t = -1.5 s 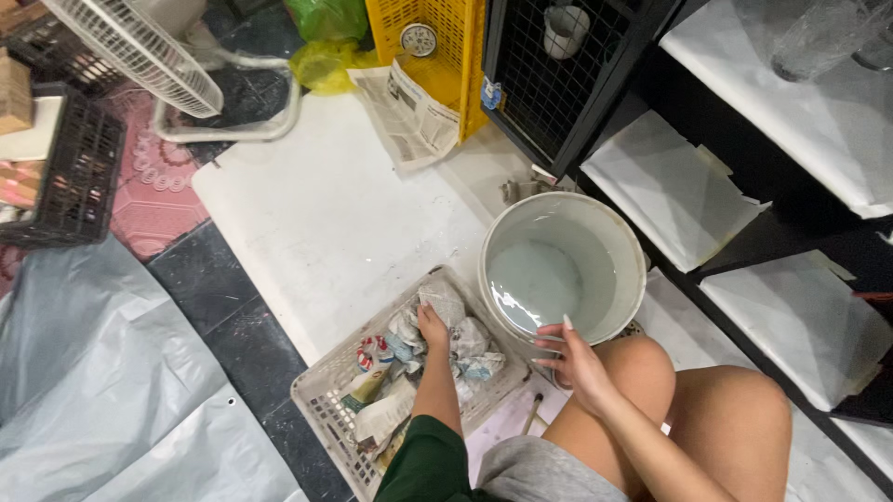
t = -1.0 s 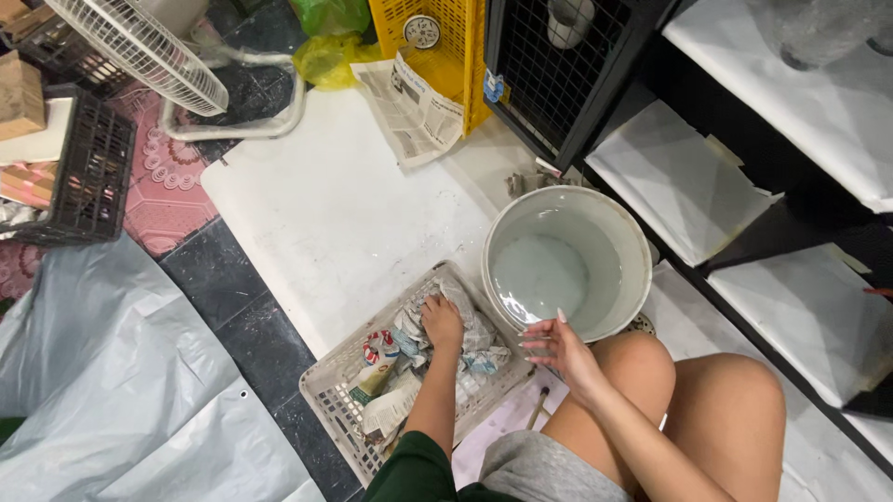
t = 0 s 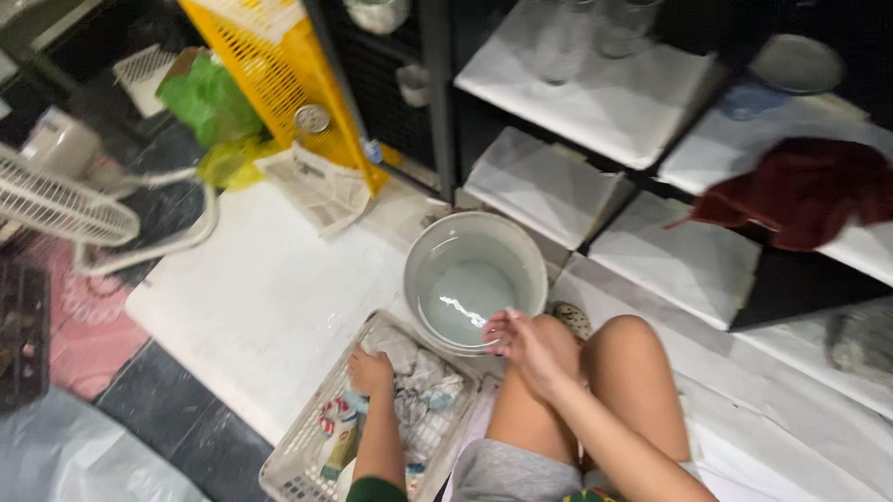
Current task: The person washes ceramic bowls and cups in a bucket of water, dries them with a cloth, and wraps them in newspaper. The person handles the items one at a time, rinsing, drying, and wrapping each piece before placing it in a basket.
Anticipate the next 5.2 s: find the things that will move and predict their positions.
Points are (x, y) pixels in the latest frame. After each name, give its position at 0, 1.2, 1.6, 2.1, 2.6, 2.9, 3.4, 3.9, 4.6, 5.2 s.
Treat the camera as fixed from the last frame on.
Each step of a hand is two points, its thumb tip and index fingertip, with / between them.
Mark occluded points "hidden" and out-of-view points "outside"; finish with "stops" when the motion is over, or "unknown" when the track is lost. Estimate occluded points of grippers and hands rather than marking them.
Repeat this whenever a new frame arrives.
small white ceramic bowl: hidden outside outside (888, 390) (663, 343) (603, 330) (498, 276) (477, 292) (479, 268) (495, 303)
left hand: (381, 351)/(355, 343) outside outside (810, 354)/(834, 354) (604, 327)/(641, 319) (552, 319)/(585, 319) (480, 288)/(483, 280) (475, 287)/(472, 289) (467, 268)/(464, 258) (489, 320)/(465, 300)
right hand: (514, 314)/(497, 320) outside outside (866, 439)/outside (725, 400)/(742, 372) (631, 351)/(622, 340) (515, 271)/(517, 267) (499, 284)/(496, 277) (479, 280)/(478, 272) (508, 294)/(510, 297)

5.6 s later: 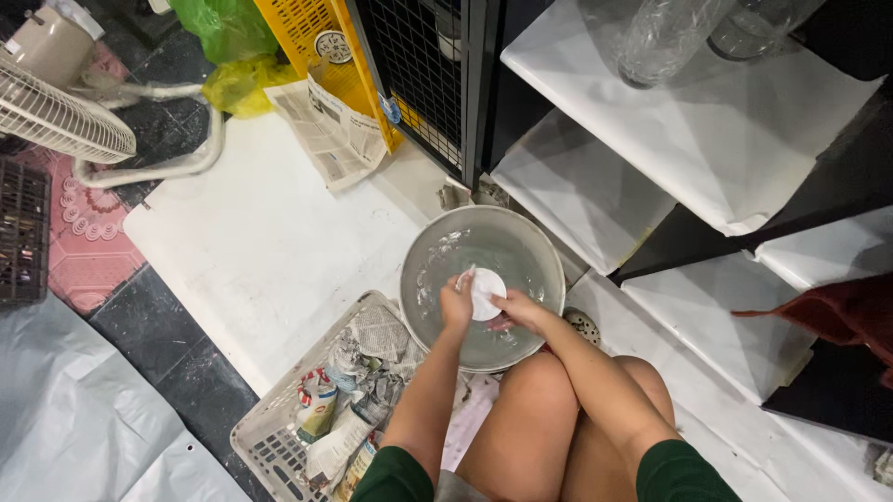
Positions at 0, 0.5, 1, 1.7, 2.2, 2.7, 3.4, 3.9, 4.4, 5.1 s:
small white ceramic bowl: (484, 293) (484, 282) (456, 283) (451, 314) (432, 323) (434, 319) (640, 369) (757, 444) (730, 444) (658, 418)
maroon drying cloth: (848, 315) (848, 315) (848, 315) (848, 315) (848, 315) (848, 315) outside (717, 408) (714, 396) (663, 368)
left hand: (473, 277)/(464, 273) (477, 277)/(477, 262) (447, 284)/(451, 268) (444, 320)/(451, 302) (415, 315)/(417, 303) (419, 313)/(419, 306) (608, 345)/(615, 334) (742, 450)/(761, 393) (708, 444)/(744, 393) (632, 399)/(671, 364)
right hand: (486, 298)/(481, 299) (501, 274)/(499, 263) (492, 302)/(484, 282) (491, 350)/(503, 303) (507, 362)/(495, 326) (511, 382)/(518, 336) outside outside outside (692, 480)/(687, 460)

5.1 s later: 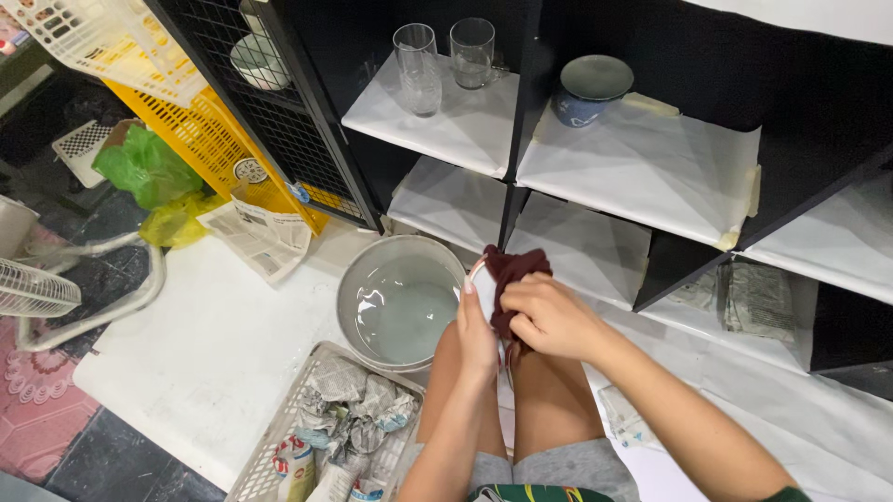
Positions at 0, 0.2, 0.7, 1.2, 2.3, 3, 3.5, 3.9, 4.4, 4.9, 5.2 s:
small white ceramic bowl: (487, 290) (491, 287) (532, 293) (510, 312) (524, 315) (522, 329) (504, 315) (506, 317) (519, 306) (508, 320) (511, 312)
maroon drying cloth: (518, 283) (520, 267) (554, 275) (488, 326) (498, 310) (481, 365) (500, 368) (501, 361) (478, 294) (509, 383) (515, 374)
left hand: (463, 281)/(486, 258) (462, 283)/(483, 259) (481, 289)/(484, 264) (525, 297)/(516, 272) (483, 293)/(496, 280) (502, 318)/(514, 312) (502, 317)/(506, 301) (489, 311)/(495, 288) (515, 326)/(511, 309) (475, 301)/(505, 292) (483, 303)/(494, 288)
right hand: (519, 320)/(517, 313) (536, 304)/(527, 284) (550, 279)/(556, 255) (521, 287)/(528, 269) (536, 318)/(562, 289) (529, 316)/(524, 287) (515, 310)/(530, 282) (482, 365)/(495, 281) (534, 302)/(505, 277) (493, 354)/(481, 297) (540, 300)/(540, 264)

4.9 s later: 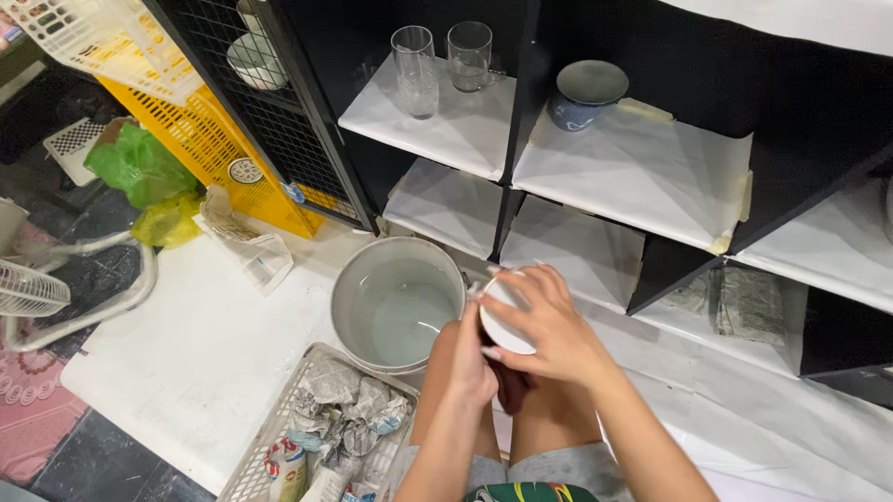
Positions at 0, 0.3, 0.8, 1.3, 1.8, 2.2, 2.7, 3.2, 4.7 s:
small white ceramic bowl: (508, 317) (510, 309) (543, 293) (533, 301) (542, 292) (623, 313) (648, 321) (577, 344) (591, 357)
maroon drying cloth: (508, 379) (514, 370) (472, 306) (525, 304) (540, 309) (612, 280) (645, 161) (644, 182) (644, 182)
left hand: (474, 297)/(504, 288) (482, 299)/(493, 285) (462, 299)/(458, 279) (552, 336)/(563, 323) (562, 319)/(560, 302) (624, 257)/(619, 233) (660, 214)/(659, 174) (550, 306)/(571, 325) (566, 327)/(590, 337)
right hand: (493, 351)/(481, 293) (540, 296)/(540, 260) (566, 304)/(548, 298) (575, 288)/(542, 278) (579, 281)/(538, 271) (664, 294)/(618, 276) (706, 307)/(645, 285) (624, 320)/(588, 316) (845, 354)/(858, 360)

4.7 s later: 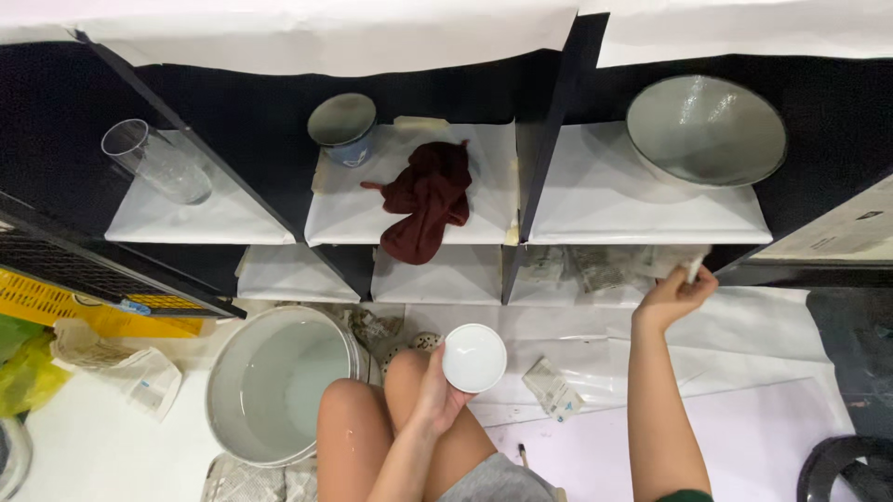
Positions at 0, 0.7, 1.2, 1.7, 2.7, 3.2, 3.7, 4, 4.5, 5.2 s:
small white ceramic bowl: (473, 358) (503, 418) (402, 459) (361, 458) (370, 492) (415, 471) (394, 480) (359, 481) (384, 475) (413, 429)
newspaper wrapping sheet: (667, 265) (486, 336) (420, 376) (396, 383) (375, 386) (374, 381) (371, 365) (374, 386) (365, 400) (388, 409)
left hand: (441, 341)/(469, 339) (467, 377)/(488, 349) (354, 426)/(396, 397) (305, 449)/(346, 423) (326, 459)/(367, 432) (381, 437)/(400, 415) (362, 450)/(387, 421) (315, 457)/(340, 418) (330, 456)/(362, 428) (376, 403)/(398, 397)
right hand: (681, 268)/(693, 269) (513, 375)/(520, 345) (464, 381)/(461, 368) (452, 366)/(457, 347) (431, 377)/(423, 353) (433, 366)/(426, 354) (441, 355)/(441, 342) (441, 359)/(442, 343) (420, 373)/(422, 358) (451, 365)/(464, 364)

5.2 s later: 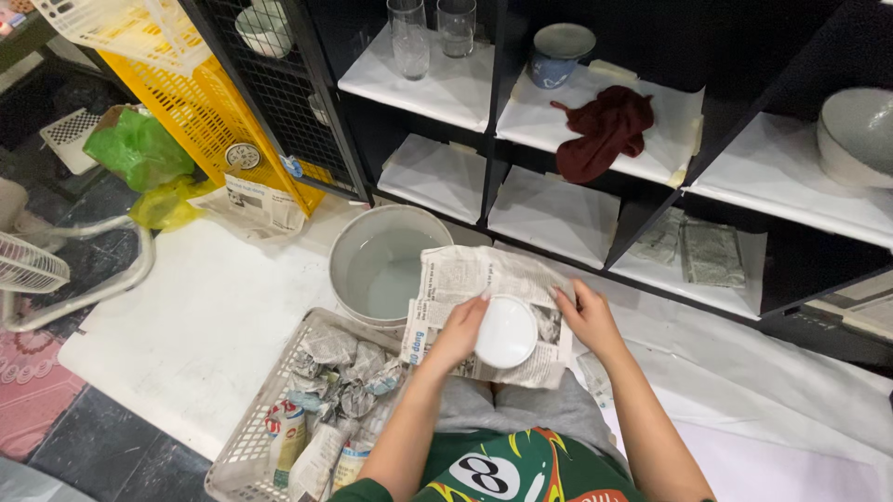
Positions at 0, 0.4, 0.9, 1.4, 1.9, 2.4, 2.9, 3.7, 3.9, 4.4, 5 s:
small white ceramic bowl: (504, 332) (525, 312) (510, 305) (509, 302) (511, 305) (508, 307) (515, 315) (513, 313) (510, 311) (510, 308) (518, 310)
newspaper wrapping sheet: (486, 310) (506, 297) (484, 300) (488, 307) (500, 301) (499, 298) (484, 293) (483, 285) (487, 286) (506, 287) (516, 294)
left hand: (482, 297)/(496, 304) (507, 288)/(512, 295) (500, 294)/(502, 285) (459, 314)/(444, 271) (467, 315)/(467, 301) (481, 306)/(474, 287) (510, 347)/(521, 320) (510, 327)/(507, 307) (449, 282)/(410, 259) (494, 309)/(495, 294) (515, 331)/(521, 309)
right hand: (554, 292)/(564, 297) (578, 305)/(579, 298) (533, 329)/(539, 298) (520, 354)/(524, 315) (523, 377)/(518, 332) (519, 336)/(517, 325) (526, 319)/(530, 302) (528, 330)/(517, 318) (529, 326)/(518, 316) (525, 321)/(516, 312) (540, 309)/(545, 289)

